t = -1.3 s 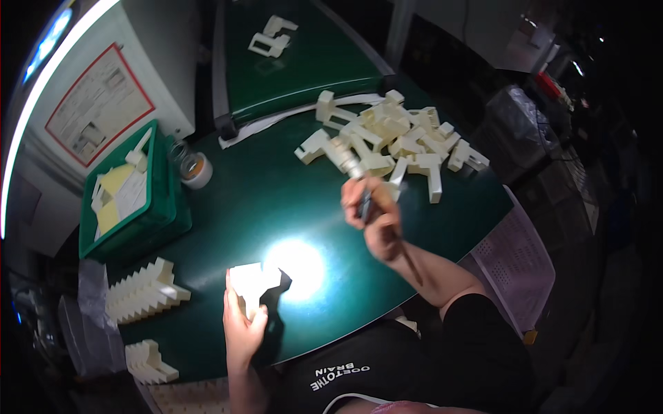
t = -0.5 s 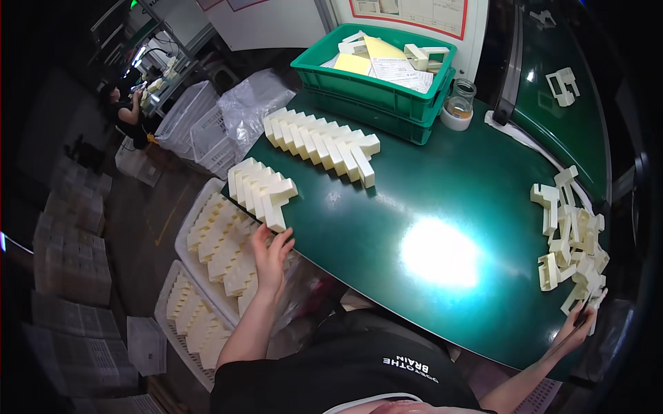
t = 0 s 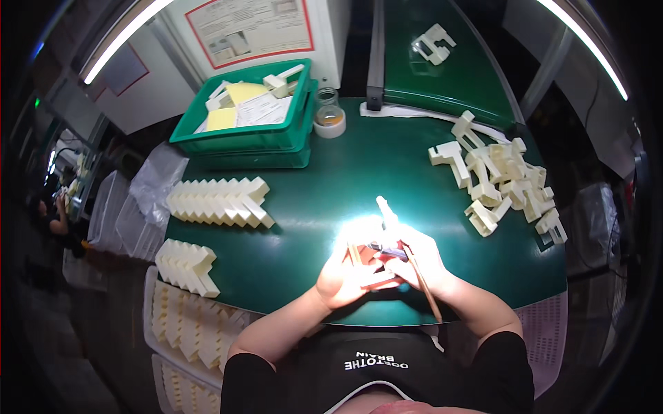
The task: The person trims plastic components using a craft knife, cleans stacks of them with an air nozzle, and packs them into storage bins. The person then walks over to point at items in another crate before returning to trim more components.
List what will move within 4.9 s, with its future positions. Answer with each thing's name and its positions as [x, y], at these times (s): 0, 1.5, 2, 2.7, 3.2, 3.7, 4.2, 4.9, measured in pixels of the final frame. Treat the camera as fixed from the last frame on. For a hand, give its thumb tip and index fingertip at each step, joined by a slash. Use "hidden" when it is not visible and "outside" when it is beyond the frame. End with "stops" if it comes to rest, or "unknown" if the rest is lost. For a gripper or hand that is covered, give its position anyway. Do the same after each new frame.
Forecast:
craft knife and wrapped wooden stick: [402, 248] [419, 247] [417, 239] [420, 241] [421, 257] [453, 231] [426, 233] [467, 203]
cream plastic component: [366, 254] [370, 241] [366, 245] [365, 246] [362, 237] [348, 232] [295, 203] [256, 200]
left hand: [342, 236]/[379, 228] [379, 274]/[374, 241] [367, 256]/[356, 242] [367, 257]/[361, 251] [370, 259]/[352, 238] [345, 255]/[336, 221] [306, 240]/[304, 236] [381, 218]/[357, 183]
right hand: [390, 260]/[386, 239] [423, 234]/[409, 252] [400, 238]/[405, 231] [404, 239]/[406, 233] [410, 244]/[402, 252] [455, 219]/[435, 235] [415, 244]/[410, 225] [441, 204]/[452, 184]

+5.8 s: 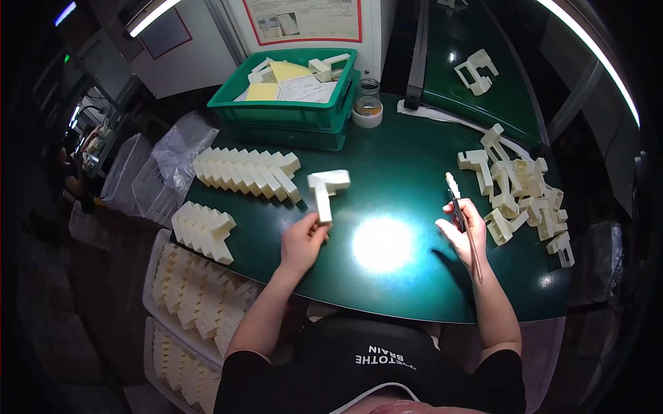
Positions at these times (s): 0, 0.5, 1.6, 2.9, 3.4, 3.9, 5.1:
craft knife and wrapped wooden stick: [461, 217] [476, 202] [431, 238] [436, 259] [462, 251] [458, 251] [493, 231]
cream plastic component: [325, 191] [303, 172] [301, 179] stops
cream plastic component: [477, 71] [477, 71] [390, 217] [399, 218] [400, 223] [408, 229] [312, 183]
cream plastic component: [503, 225] [503, 225] [503, 225] [503, 225] [503, 225] [503, 225] [462, 247]
left hand: [327, 227]/[328, 222] [307, 202]/[303, 201] [371, 202]/[400, 207] [394, 241]/[384, 218] [400, 256]/[409, 229] [402, 246]/[403, 225] [368, 239]/[378, 224]
right hand: [437, 226]/[449, 215] [461, 198]/[460, 200] [421, 253]/[415, 230] [427, 257]/[418, 244] [459, 235]/[439, 255] [457, 233]/[442, 248] [479, 240]/[478, 225]

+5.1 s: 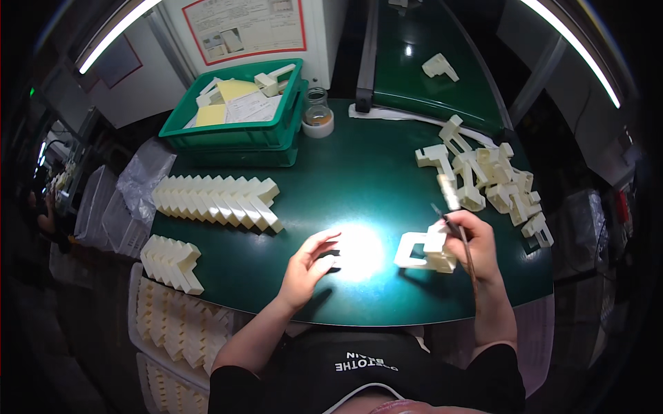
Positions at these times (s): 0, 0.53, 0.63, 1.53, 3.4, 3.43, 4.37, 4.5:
craft knife and wrapped wooden stick: [458, 229] [407, 235] [394, 254] [410, 248] [480, 196] [478, 195] [431, 228] [419, 239]
cream plastic component: [427, 249] [359, 231] [360, 227] [356, 232] [192, 275] [193, 275] [195, 270] [195, 270]
left hand: [327, 256]/[336, 238] [347, 228]/[358, 216] [353, 235]/[356, 221] [366, 260]/[351, 231] [223, 303]/[207, 290] [219, 302]/[203, 290] [370, 243]/[372, 226] [368, 238]/[368, 229]
right hand: [445, 240]/[441, 226] [418, 256]/[390, 229] [399, 261]/[376, 247] [403, 229]/[394, 243] [462, 197]/[474, 176] [463, 197]/[475, 176] [442, 229]/[424, 221] [422, 251]/[401, 241]

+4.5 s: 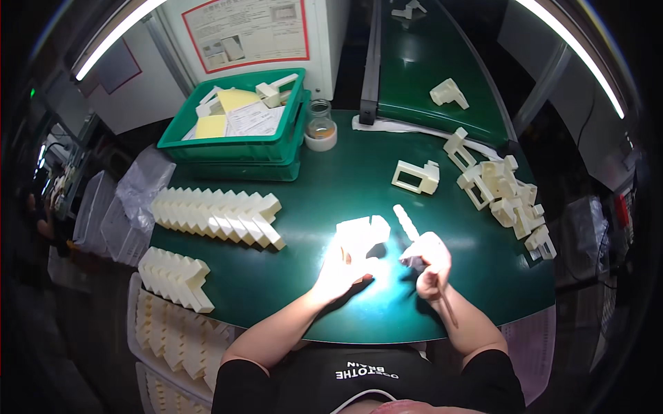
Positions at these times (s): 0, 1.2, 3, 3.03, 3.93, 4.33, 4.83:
craft knife and wrapped wooden stick: [425, 259] [423, 282] [433, 233] [431, 233] [431, 201] [391, 240] [423, 246]
cream plastic component: [360, 238] [364, 251] [380, 267] [377, 275] [208, 291] stops
cream plastic component: [416, 177] [416, 177] [416, 177] [416, 177] [408, 186] [366, 215] [347, 251]
left hand: [373, 256]/[372, 247] [374, 276]/[371, 245] [362, 280]/[367, 268] [360, 283]/[364, 275] [253, 331]/[250, 330] [322, 239]/[366, 248] [319, 238]/[355, 237]
right hand: [428, 272]/[406, 259] [424, 268]/[401, 289] [429, 214]/[416, 231] [432, 214]/[419, 231] [410, 203]/[420, 189] [370, 237]/[370, 220] [399, 256]/[409, 236]

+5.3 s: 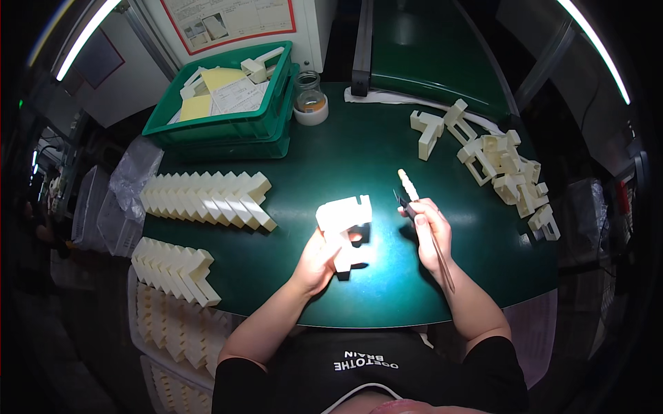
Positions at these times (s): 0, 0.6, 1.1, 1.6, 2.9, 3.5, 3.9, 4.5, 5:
craft knife and wrapped wooden stick: [422, 216] [394, 277] [429, 253] [422, 255] [437, 167] [400, 239] [419, 244] [420, 250] [415, 249]
cream plastic component: [343, 226] [352, 234] [352, 236] [362, 242] [212, 278] stops
cream plastic component: [427, 131] [427, 131] [427, 131] [427, 131] [427, 131] [353, 235] [339, 238] [348, 229] [350, 228]
left hand: [337, 234]/[346, 219] [361, 263]/[345, 236] [359, 269]/[365, 237] [362, 266]/[358, 244] [273, 315]/[273, 313] [345, 238]/[356, 212] [297, 218]/[353, 219] [352, 243]/[357, 232] [363, 258]/[348, 226]
right hand: [415, 216]/[406, 213] [390, 262]/[378, 272] [428, 226]/[409, 251] [428, 231]/[409, 253] [420, 156]/[426, 158] [378, 245]/[382, 236] [423, 258]/[392, 244] [426, 256]/[408, 239] [414, 230]/[399, 248]

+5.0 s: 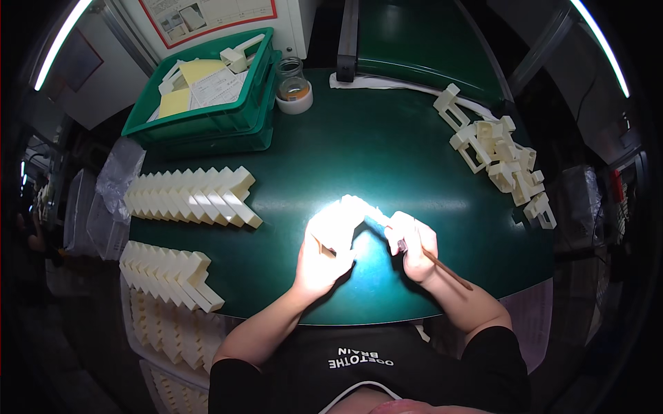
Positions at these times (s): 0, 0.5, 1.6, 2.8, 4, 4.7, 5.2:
craft knife and wrapped wooden stick: [409, 243] [428, 235] [330, 279] [446, 88] [401, 240] [427, 229] [430, 231]
cream plastic component: [340, 223] [351, 230] [199, 281] [199, 281] hidden hidden hidden
cream plastic component: hidden hidden [268, 262] [214, 284] stops
cream plastic component: [451, 108] [451, 108] [451, 108] [430, 100] [348, 219] [348, 223] [357, 223]
left hand: [355, 253]/[338, 220] [362, 271]/[361, 230] [328, 308]/[337, 285] [341, 269]/[340, 236] [361, 248]/[353, 223] [361, 257]/[365, 224] [372, 249]/[366, 241]
right hand: [408, 223]/[393, 241] [433, 211]/[412, 246] [315, 287]/[310, 270] [428, 93]/[440, 74] [410, 258]/[381, 230] [428, 206]/[413, 235] [435, 218]/[414, 226]

